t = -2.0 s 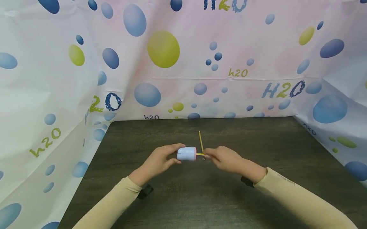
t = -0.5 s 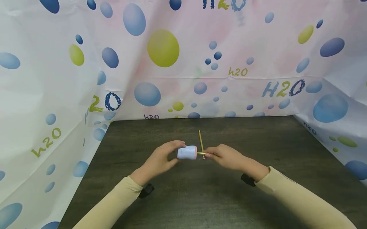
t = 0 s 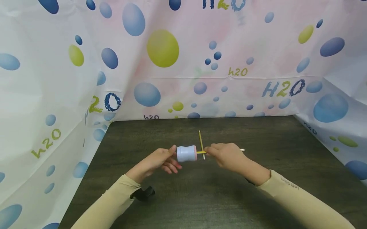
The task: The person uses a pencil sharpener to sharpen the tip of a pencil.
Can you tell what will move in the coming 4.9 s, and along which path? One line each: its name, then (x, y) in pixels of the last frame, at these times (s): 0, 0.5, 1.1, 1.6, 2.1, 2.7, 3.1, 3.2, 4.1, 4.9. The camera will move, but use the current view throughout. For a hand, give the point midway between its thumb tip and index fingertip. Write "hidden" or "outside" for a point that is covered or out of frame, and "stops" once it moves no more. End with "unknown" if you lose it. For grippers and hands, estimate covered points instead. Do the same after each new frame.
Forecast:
yellow pencil with white eraser: (218, 151) (218, 156) (218, 155) (218, 156) (217, 155) (218, 152) (217, 162) (217, 161) (218, 154) (218, 150)
left hand: (179, 151) (182, 155) (181, 150) (184, 155) (179, 144) (184, 157) (184, 158) (184, 156) (182, 155) (180, 150)
right hand: (205, 153) (206, 162) (206, 158) (206, 160) (204, 156) (212, 154) (207, 163) (206, 163) (205, 156) (204, 153)

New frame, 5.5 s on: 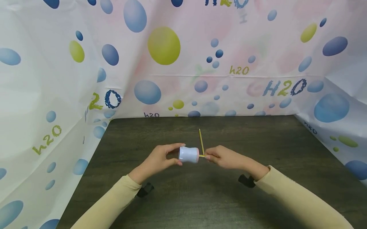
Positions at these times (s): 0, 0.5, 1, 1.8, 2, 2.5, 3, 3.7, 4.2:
yellow pencil with white eraser: (218, 158) (217, 151) (219, 151) (217, 158) (218, 151) (219, 152) (214, 159) (217, 151) (215, 158)
left hand: (183, 156) (179, 143) (184, 157) (184, 153) (180, 148) (183, 154) stops
right hand: (207, 161) (204, 156) (212, 154) (204, 159) (204, 154) (207, 157) (203, 161) (204, 154) (203, 160)

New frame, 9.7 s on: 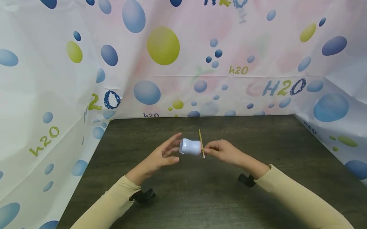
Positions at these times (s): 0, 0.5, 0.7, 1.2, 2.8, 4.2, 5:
light blue pencil sharpener with pink top: (191, 147) (189, 156) (191, 156) (190, 154) (167, 139) (164, 142) (165, 142)
yellow pencil with white eraser: (218, 153) (219, 151) (219, 154) (218, 156) (222, 151) (224, 144) (217, 136)
left hand: (182, 146) (184, 159) (185, 160) (184, 154) (165, 144) (159, 145) (159, 145)
right hand: (203, 154) (203, 155) (205, 160) (203, 159) (216, 155) (216, 143) (210, 130)

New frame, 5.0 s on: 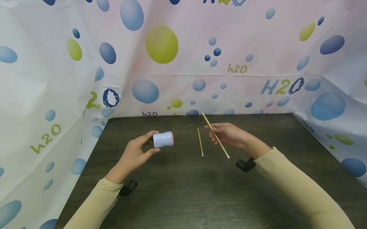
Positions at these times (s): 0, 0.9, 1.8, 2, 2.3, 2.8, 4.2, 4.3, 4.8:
yellow pencil with white eraser: (215, 135) (204, 130) (194, 132) (192, 134) (189, 137) (188, 139) (184, 141) stops
right hand: (208, 129) (200, 125) (192, 128) (190, 130) (187, 133) (187, 135) (183, 138) stops

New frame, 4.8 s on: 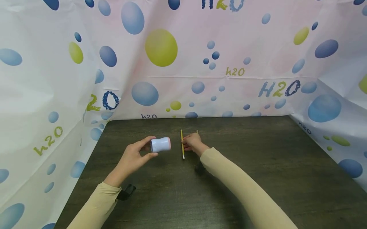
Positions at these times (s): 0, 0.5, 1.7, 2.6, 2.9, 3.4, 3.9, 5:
light blue pencil sharpener with pink top: (161, 144) (160, 144) (159, 149) (153, 145) (152, 145) (153, 140) (151, 140) hidden
left hand: (155, 147) (155, 147) (153, 150) (149, 148) (148, 149) (151, 145) (154, 142) unknown
right hand: (181, 141) (181, 142) (182, 144) (185, 138) (191, 138) (207, 147) (219, 149) unknown

